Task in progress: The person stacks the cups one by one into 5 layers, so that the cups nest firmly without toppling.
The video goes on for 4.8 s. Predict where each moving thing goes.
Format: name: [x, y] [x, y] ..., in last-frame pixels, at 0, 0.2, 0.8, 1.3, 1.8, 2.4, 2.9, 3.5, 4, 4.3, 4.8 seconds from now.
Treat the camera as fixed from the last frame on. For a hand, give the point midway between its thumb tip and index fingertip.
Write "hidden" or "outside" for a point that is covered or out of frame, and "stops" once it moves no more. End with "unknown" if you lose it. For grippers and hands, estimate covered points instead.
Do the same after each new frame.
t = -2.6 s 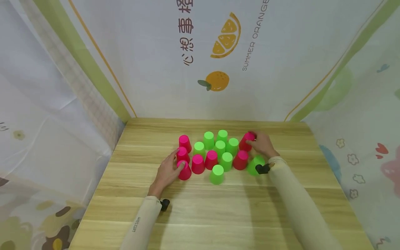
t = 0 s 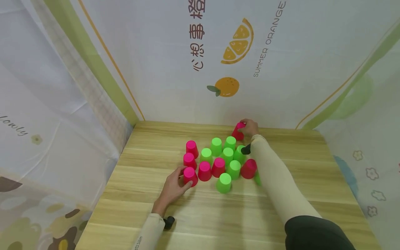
pink plastic cup: [191, 176] [191, 176] [191, 176] [190, 177] [188, 176] [190, 170] [193, 158] [203, 138] [209, 131] [210, 129] [213, 130]
left hand: [187, 175] [188, 175] [188, 175] [188, 175] [185, 172] [187, 166] [191, 154] [200, 135] [206, 128] [207, 127] [210, 127]
right hand: [237, 126] [237, 126] [239, 126] [251, 124] [255, 134] [258, 148] [261, 157] [262, 164] [264, 168] [264, 170] [264, 171]

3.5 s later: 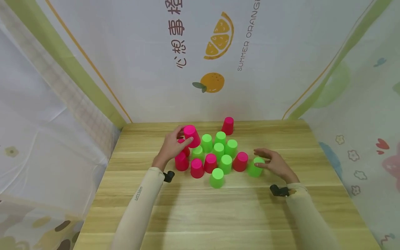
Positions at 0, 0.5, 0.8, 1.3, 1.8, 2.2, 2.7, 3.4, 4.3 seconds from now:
pink plastic cup: [191, 136] [197, 128] [199, 127] [201, 127] [204, 124] [206, 126] [209, 126] [214, 127] [214, 128]
left hand: [188, 133] [194, 125] [196, 124] [198, 124] [201, 122] [202, 125] [205, 125] [207, 125] [206, 120]
right hand: [252, 158] [254, 161] [254, 163] [254, 164] stops

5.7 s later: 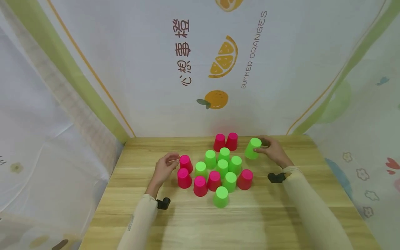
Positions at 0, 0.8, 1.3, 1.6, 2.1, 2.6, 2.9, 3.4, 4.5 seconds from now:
green plastic cup: [253, 148] [240, 137] [232, 135] [227, 136] [220, 138] [212, 138] [210, 140] [209, 142] [207, 145]
left hand: [176, 158] [177, 170] [180, 172] stops
right hand: [251, 144] [238, 132] [229, 131] [224, 131] [217, 134] [208, 134] [206, 136] [205, 139] [204, 142]

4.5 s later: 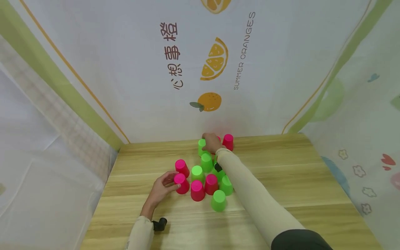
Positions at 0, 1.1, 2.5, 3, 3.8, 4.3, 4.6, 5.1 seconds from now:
pink plastic cup: [181, 183] [181, 183] [166, 169] [173, 156] [187, 151] [191, 150] stops
left hand: [176, 179] [176, 179] [161, 163] [168, 152] [183, 145] [187, 145] [187, 145] [183, 145]
right hand: [199, 145] [200, 145] [223, 143] [237, 158] [242, 174] [242, 178] stops

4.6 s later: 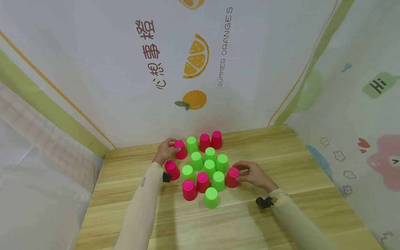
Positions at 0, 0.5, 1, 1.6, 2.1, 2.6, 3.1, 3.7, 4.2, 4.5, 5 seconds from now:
pink plastic cup: [232, 177] [232, 177] [235, 174] [235, 157] [232, 145] [229, 141] stops
pink plastic cup: [172, 169] [172, 169] [172, 169] [172, 169] [172, 169] [172, 169] [173, 170] [169, 163] [172, 152] [173, 144] [179, 136]
left hand: [175, 145] [171, 145] [164, 157] [165, 167] [166, 167] [167, 167] [168, 167] [166, 159] [168, 147] [169, 140] [175, 131]
right hand: [230, 174] [231, 174] [233, 170] [234, 152] [231, 140] [228, 136] [230, 137] [243, 152] [244, 163] [243, 167] [242, 169]

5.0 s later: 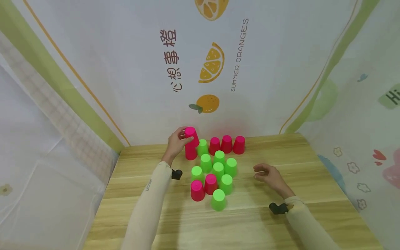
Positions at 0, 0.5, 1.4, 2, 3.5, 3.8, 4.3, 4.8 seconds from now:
green plastic cup: [231, 167] [231, 167] [231, 167] [231, 167] [231, 167] [231, 166] [231, 165] [233, 153]
left hand: [188, 132] [191, 132] [190, 133] [181, 141] [192, 183] [194, 185] stops
right hand: [251, 172] [253, 174] [250, 173] [245, 168] [230, 163] [229, 163] [229, 161] [231, 149]

